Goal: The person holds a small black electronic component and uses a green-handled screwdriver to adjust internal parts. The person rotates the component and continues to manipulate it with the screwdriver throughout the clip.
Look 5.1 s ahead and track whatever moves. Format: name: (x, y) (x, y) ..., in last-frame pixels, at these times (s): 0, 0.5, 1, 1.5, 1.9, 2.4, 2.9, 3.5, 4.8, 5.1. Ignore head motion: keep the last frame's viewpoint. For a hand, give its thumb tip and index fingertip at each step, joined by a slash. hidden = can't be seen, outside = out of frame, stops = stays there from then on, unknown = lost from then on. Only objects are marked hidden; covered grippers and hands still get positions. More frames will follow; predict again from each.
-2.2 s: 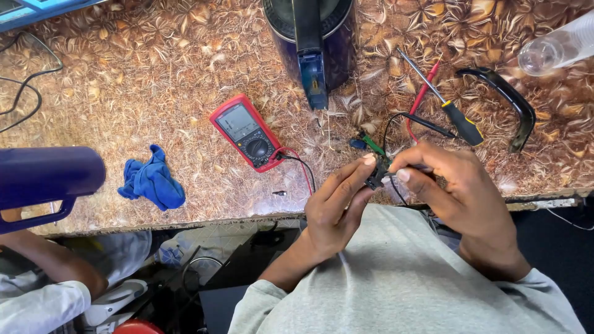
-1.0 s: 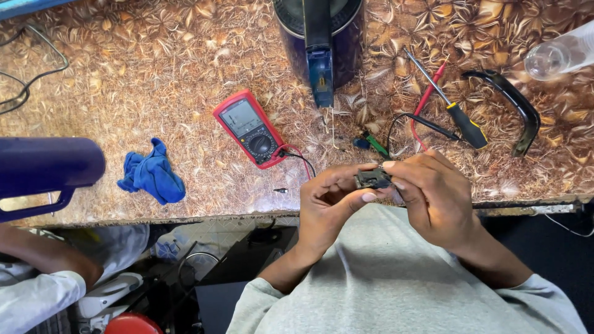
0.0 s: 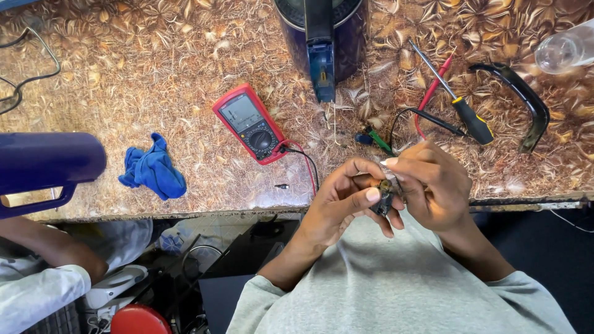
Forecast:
small black switch component: (383, 198) (364, 176) (367, 172) (370, 178) (366, 182) (369, 180) (367, 181) (372, 184) (367, 175) (363, 168)
small metal blade tool: (382, 166) (392, 193) (396, 184) (389, 186) (383, 186) (378, 190) (376, 188) (383, 189) hidden hidden
left hand: (378, 195)/(386, 178) (350, 167)/(360, 151) (359, 181)/(371, 146) (361, 184)/(381, 153) (356, 176)/(378, 159) (359, 176)/(370, 156) (359, 178)/(358, 161) (368, 183)/(365, 162) (364, 172)/(365, 152) (358, 163)/(357, 142)
right hand: (400, 169)/(389, 163) (406, 199)/(409, 192) (411, 192)/(415, 184) (404, 193)/(404, 185) (398, 189)/(395, 186) (391, 194)/(387, 190) (389, 191)/(382, 186) (396, 185)/(383, 185) (401, 173)/(378, 171) (384, 165)/(369, 165)

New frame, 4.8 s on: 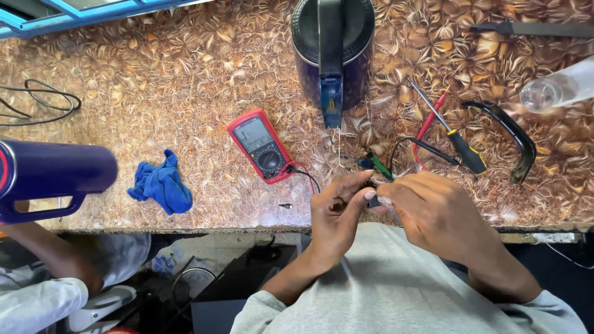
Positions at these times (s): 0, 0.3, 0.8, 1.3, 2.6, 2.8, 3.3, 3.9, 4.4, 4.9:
small black switch component: (372, 196) (368, 189) (363, 179) (361, 174) (353, 199) (354, 204) (361, 210) (365, 209) (367, 207) (373, 194)
small metal blade tool: hidden hidden hidden (374, 185) (380, 194) (378, 201) (371, 204) (371, 207) (373, 211) hidden
left hand: (370, 192)/(371, 174) (364, 184)/(363, 165) (358, 177)/(354, 155) (366, 186)/(357, 156) (342, 186)/(362, 178) (344, 187)/(369, 181) (348, 199)/(371, 191) (351, 204)/(371, 191) (354, 208)/(368, 190) (356, 194)/(386, 171)
right hand: (404, 196)/(383, 193) (389, 187)/(374, 187) (377, 183)/(366, 185) (386, 184)/(372, 176) (392, 198)/(388, 192) (394, 209)/(389, 201) (387, 216)/(379, 207) (383, 215)/(379, 209) (382, 222)/(383, 215) (385, 209)/(379, 205)

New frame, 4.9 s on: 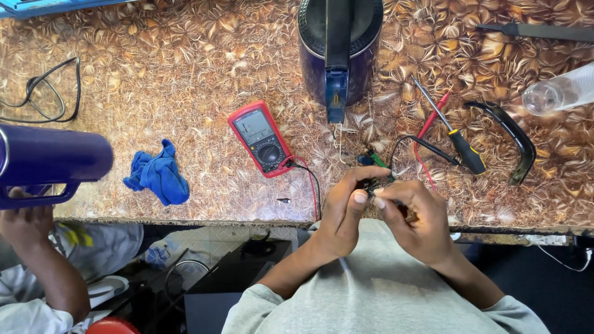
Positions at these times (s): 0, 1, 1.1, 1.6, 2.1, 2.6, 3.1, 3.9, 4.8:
small black switch component: (374, 186) (374, 183) (372, 185) (381, 186) (384, 187) (388, 187) (387, 188) (377, 202) (385, 218)
left hand: (358, 186)/(388, 163) (367, 192)/(384, 147) (374, 200)/(376, 148) (382, 194)/(392, 153) (383, 193)/(393, 157) (384, 197)/(397, 155) (389, 199)/(399, 158) (394, 217)/(381, 185) (395, 229)/(389, 200)
right hand: (385, 202)/(379, 198) (387, 189)/(389, 185) (391, 188)/(390, 182) (396, 191)/(397, 183) (398, 193)/(398, 188) (400, 192)/(403, 190) (403, 192)/(406, 188) (389, 204)/(387, 199) (401, 219)/(404, 212)

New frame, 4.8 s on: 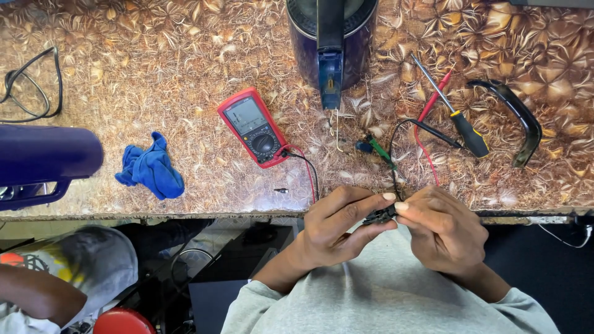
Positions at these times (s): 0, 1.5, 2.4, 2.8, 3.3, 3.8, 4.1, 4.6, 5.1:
small black switch component: (381, 214) (384, 210) (389, 210) (388, 209) (388, 199) (376, 185) (377, 180) stops
left hand: (392, 226)/(385, 196) (392, 221)/(388, 194) (392, 221)/(389, 195) (383, 218)/(386, 194) (383, 204)/(390, 182) (364, 187)/(377, 173) (364, 184)/(380, 163) stops
right hand: (399, 214)/(401, 207) (404, 211)/(404, 199) (408, 208)/(408, 201) (408, 206)/(407, 199) (410, 188)/(406, 188) (418, 177)/(402, 164) (407, 182)/(383, 165) (393, 187)/(385, 161) (387, 187)/(385, 160)

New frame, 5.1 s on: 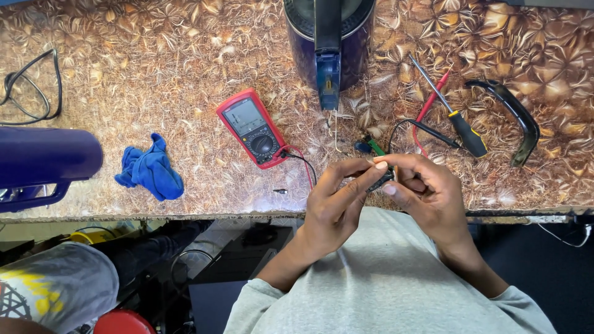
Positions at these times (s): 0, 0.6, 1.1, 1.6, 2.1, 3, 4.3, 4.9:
small black switch component: (381, 179) (380, 176) (377, 181) (373, 183) (376, 186) (382, 194) (374, 196) (378, 202)
small metal blade tool: hidden hidden hidden (391, 185) hidden hidden (393, 204) (390, 213)
left hand: (366, 183)/(381, 167) (370, 190)/(377, 158) (380, 192)/(375, 165) (370, 189)/(374, 167) (376, 196)/(379, 172) (384, 205)/(387, 178) (363, 196)/(394, 171) (364, 202)/(396, 177)
right hand: (386, 186)/(384, 160) (387, 189)/(393, 166) (384, 189)/(384, 170) (393, 193)/(387, 171) (393, 191)/(379, 180) (404, 206)/(392, 190) (445, 219)/(407, 204) (407, 211)/(402, 209)

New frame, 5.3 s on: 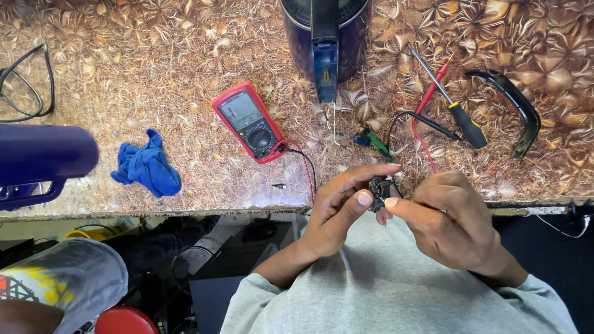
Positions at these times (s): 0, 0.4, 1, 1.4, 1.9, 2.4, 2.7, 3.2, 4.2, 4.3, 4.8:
small black switch component: (380, 192) (379, 191) (381, 188) (383, 194) (378, 186) (378, 185) (377, 188) (382, 190) (383, 184) stops
small metal blade tool: (382, 200) (384, 201) (385, 202) (397, 202) (397, 178) (394, 191) (393, 194) (396, 195) (408, 191) (412, 193) (400, 193)
left hand: (369, 195)/(394, 168) (370, 196)/(389, 167) (381, 199)/(383, 170) (369, 197)/(396, 171) (363, 190)/(390, 162) (365, 191)/(388, 161) (365, 192)/(387, 167) (366, 189)/(396, 165) (376, 194)/(391, 167) (378, 193)/(389, 166) (381, 193)/(386, 164)
right hand: (394, 200)/(393, 202) (382, 207)/(397, 205) (386, 214)/(390, 210) (413, 219)/(410, 206) (416, 191)/(412, 182) (404, 193)/(407, 197) (407, 193)/(408, 198) (403, 194)/(410, 194) (427, 198)/(426, 191) (431, 198)/(429, 193) (421, 196)/(415, 190)

